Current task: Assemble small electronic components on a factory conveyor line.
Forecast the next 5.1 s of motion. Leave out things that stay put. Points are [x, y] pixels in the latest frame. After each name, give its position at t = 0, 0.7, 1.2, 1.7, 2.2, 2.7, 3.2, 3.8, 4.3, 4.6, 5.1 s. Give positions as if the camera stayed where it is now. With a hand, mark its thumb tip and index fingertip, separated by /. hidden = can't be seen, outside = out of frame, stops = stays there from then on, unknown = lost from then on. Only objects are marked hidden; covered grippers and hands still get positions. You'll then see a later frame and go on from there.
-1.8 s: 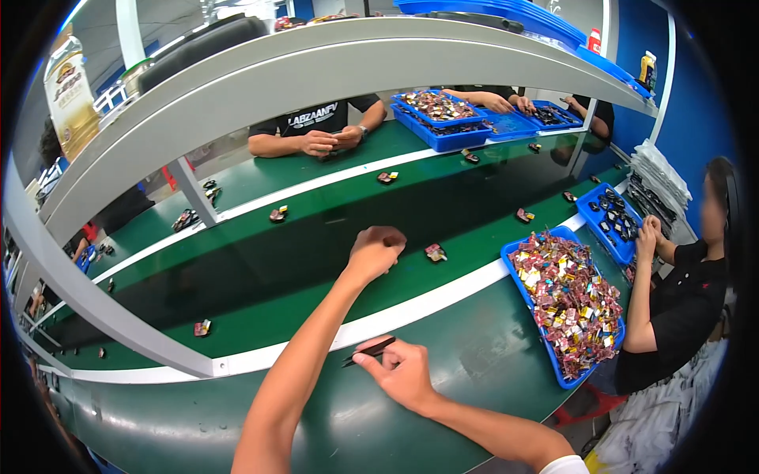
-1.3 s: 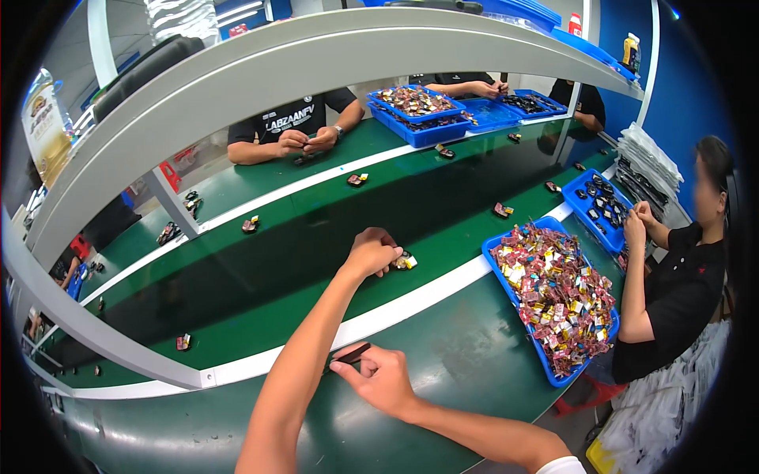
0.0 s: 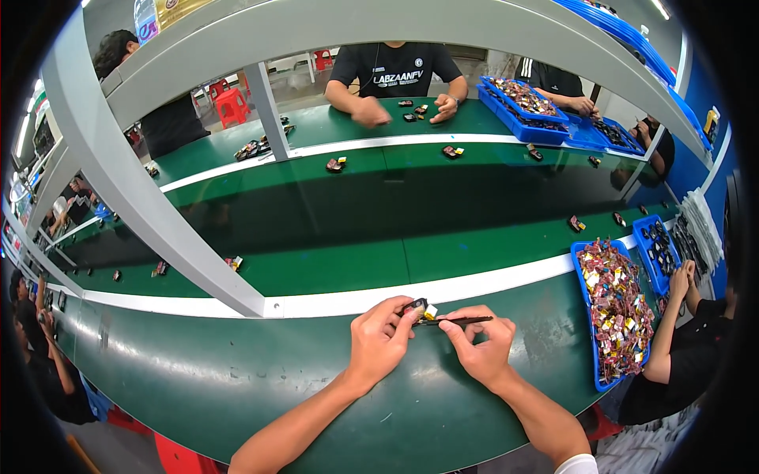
black tweezers: [458, 321] [464, 312] [468, 316] [464, 317] [463, 314] [463, 314] [467, 320] [464, 324] [463, 325] [462, 332] [445, 343]
small black module with circuit board and battery: [420, 310] [424, 312] [420, 311] [424, 314] [425, 316] [425, 317] [429, 322] stops
right hand: [446, 322]/[452, 321] [453, 316]/[456, 311] [453, 319]/[459, 312] [449, 320]/[455, 314] [452, 318]/[454, 315] [452, 317]/[453, 315] [449, 323]/[455, 317] [446, 327]/[452, 322] [446, 329]/[451, 323] [442, 334]/[448, 330] [434, 340]/[439, 340]

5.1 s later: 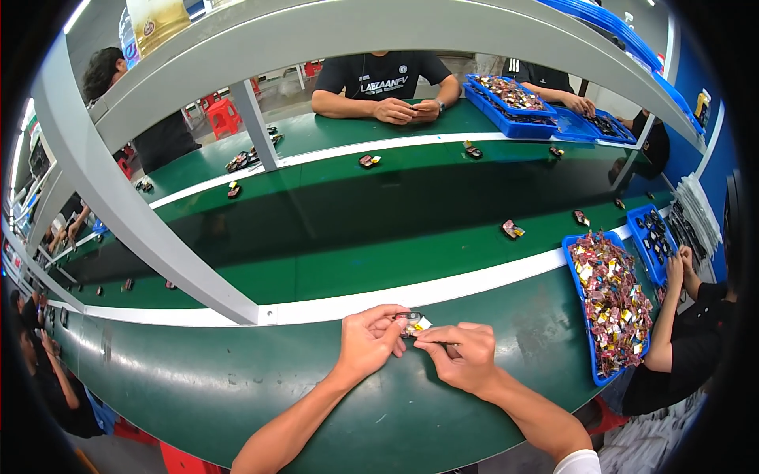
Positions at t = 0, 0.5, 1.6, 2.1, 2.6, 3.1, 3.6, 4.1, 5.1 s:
black tweezers: [434, 341] [428, 329] [419, 333] [454, 309] [452, 311] [455, 306] [455, 306] [457, 308] [453, 316]
small black module with circuit board and battery: [414, 325] [344, 259] [235, 272] stops
small black module with circuit board and battery: [512, 229] [512, 229] [454, 244] [412, 307] [416, 308] [421, 308] [424, 308] [421, 313] [416, 315]
left hand: [403, 318]/[409, 310] [320, 236]/[314, 232] [422, 237]/[422, 241] [398, 300]/[398, 299] [405, 303]/[407, 299] [409, 306]/[410, 299] stops
right hand: [423, 339]/[427, 339] [419, 331]/[425, 326] [406, 336]/[412, 327] [437, 314]/[442, 308] [438, 312]/[445, 308] [443, 309]/[445, 304] [443, 309]/[444, 305] [442, 312]/[445, 306] [436, 319]/[442, 313]

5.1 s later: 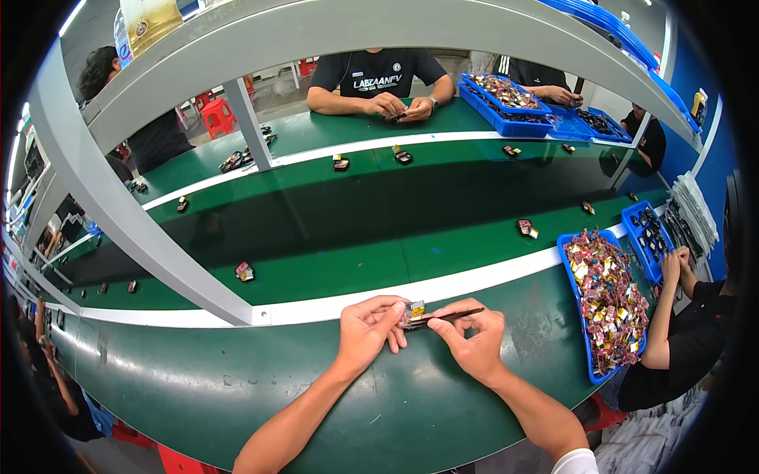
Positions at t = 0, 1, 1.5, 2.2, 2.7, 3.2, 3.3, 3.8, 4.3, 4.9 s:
black tweezers: [449, 316] [448, 322] [437, 337] [422, 336] [414, 342] [415, 337] [416, 330] [454, 305] stops
small black module with circuit board and battery: [413, 315] [417, 313] [412, 315] [276, 270] stops
small black module with circuit board and battery: [527, 228] [527, 228] [527, 228] [527, 228] [507, 234] [494, 236] [465, 249] [419, 308] stops
left hand: [402, 306]/[409, 304] [408, 310]/[413, 300] [405, 310]/[409, 303] [354, 222]/[352, 213] [481, 228]/[477, 224] [438, 233]/[438, 238] [412, 244]/[413, 248] [397, 302]/[399, 296] [400, 305]/[402, 296] [403, 305]/[406, 297]
right hand: [433, 320]/[438, 314] [432, 324]/[436, 322] [421, 330]/[425, 330] [410, 335]/[417, 331] [404, 340]/[410, 335] [402, 338]/[409, 331] [405, 335]/[412, 326] [440, 305]/[445, 302] stops

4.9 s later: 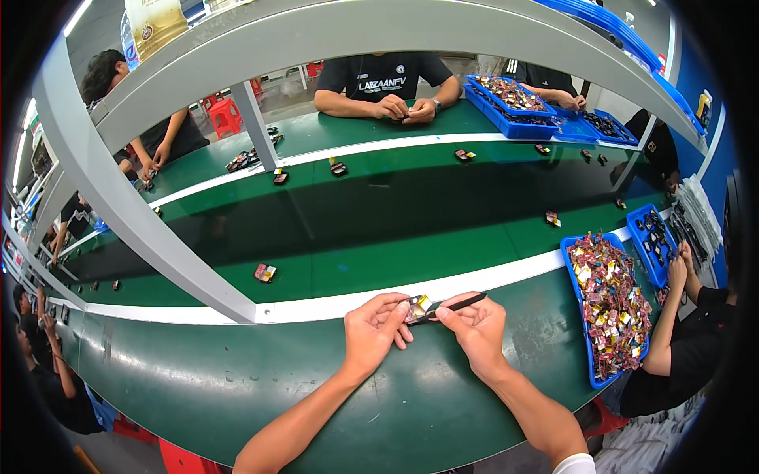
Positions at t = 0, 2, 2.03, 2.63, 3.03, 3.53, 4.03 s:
black tweezers: [454, 307] [440, 334] [440, 334] [442, 333] [437, 337] [441, 319] [425, 332]
small black module with circuit board and battery: [419, 308] [413, 312] [413, 312] [415, 309] [413, 314] [330, 256] [293, 262]
left hand: [404, 306]/[408, 297] [408, 310]/[410, 300] [407, 310]/[410, 300] [410, 312]/[412, 299] [408, 312]/[410, 303] [322, 258]/[319, 257] [453, 213]/[454, 210]
right hand: [441, 312]/[444, 305] [427, 329]/[430, 332] [427, 329]/[430, 332] [428, 327]/[432, 329] [425, 330]/[428, 332] [425, 321]/[432, 317] [412, 331]/[419, 326]

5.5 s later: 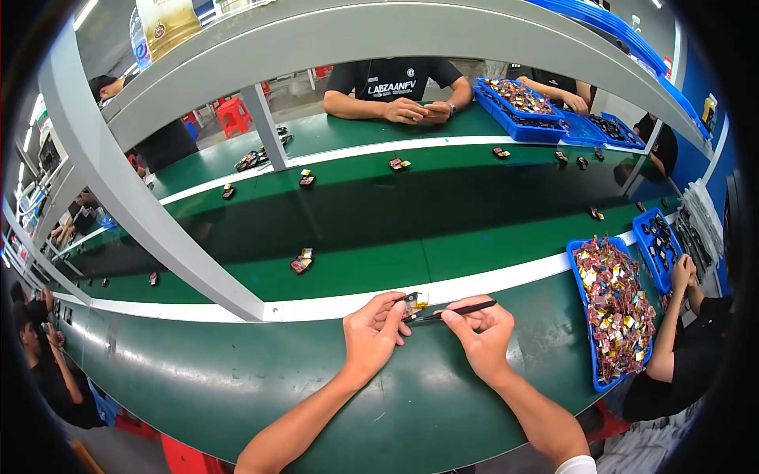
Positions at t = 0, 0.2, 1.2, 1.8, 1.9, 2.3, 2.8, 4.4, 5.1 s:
black tweezers: [459, 312] [459, 313] [460, 308] [460, 308] [460, 308] [459, 310] [459, 320] [452, 326] [453, 332]
left hand: [402, 305]/[404, 296] [404, 307]/[407, 297] [412, 313]/[414, 302] stops
right hand: [446, 313]/[451, 307] [444, 314]/[450, 309] [448, 312]/[449, 307] [448, 310]/[448, 309] [447, 311]/[448, 309] [444, 315]/[447, 309] [440, 321]/[446, 316] [437, 327]/[442, 321] [439, 331]/[441, 330]

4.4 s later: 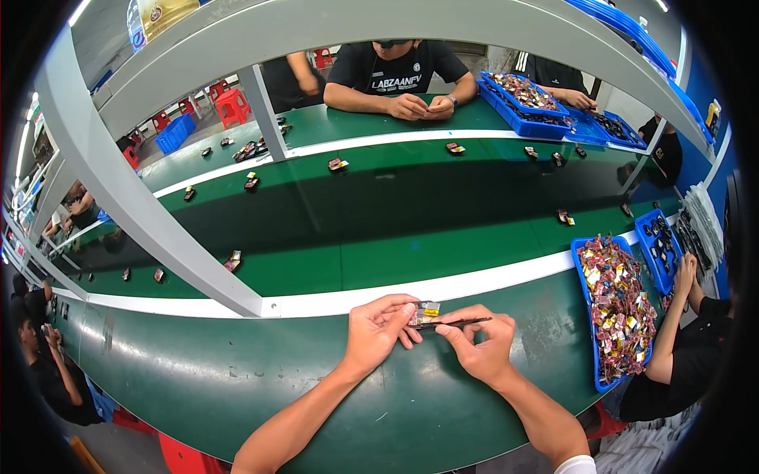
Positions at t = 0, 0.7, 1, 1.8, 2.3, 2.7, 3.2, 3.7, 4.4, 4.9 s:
black tweezers: [457, 324] [458, 329] [458, 333] [453, 325] [465, 299] [453, 314] [450, 318] stops
small black module with circuit board and battery: [425, 314] [426, 314] [429, 316] [407, 292] [340, 264] stops
left hand: [412, 307]/[419, 301] [413, 308]/[420, 303] [417, 312]/[422, 303] [393, 287]/[394, 283] [376, 293]/[372, 278] [418, 326]/[421, 313] [414, 326]/[416, 324] [413, 332]/[415, 326] stops
right hand: [441, 324]/[447, 319] [443, 328]/[446, 328] [442, 328]/[446, 330] [440, 324]/[448, 322] [454, 303]/[460, 295] [440, 321]/[447, 312] [435, 324]/[440, 318] stops

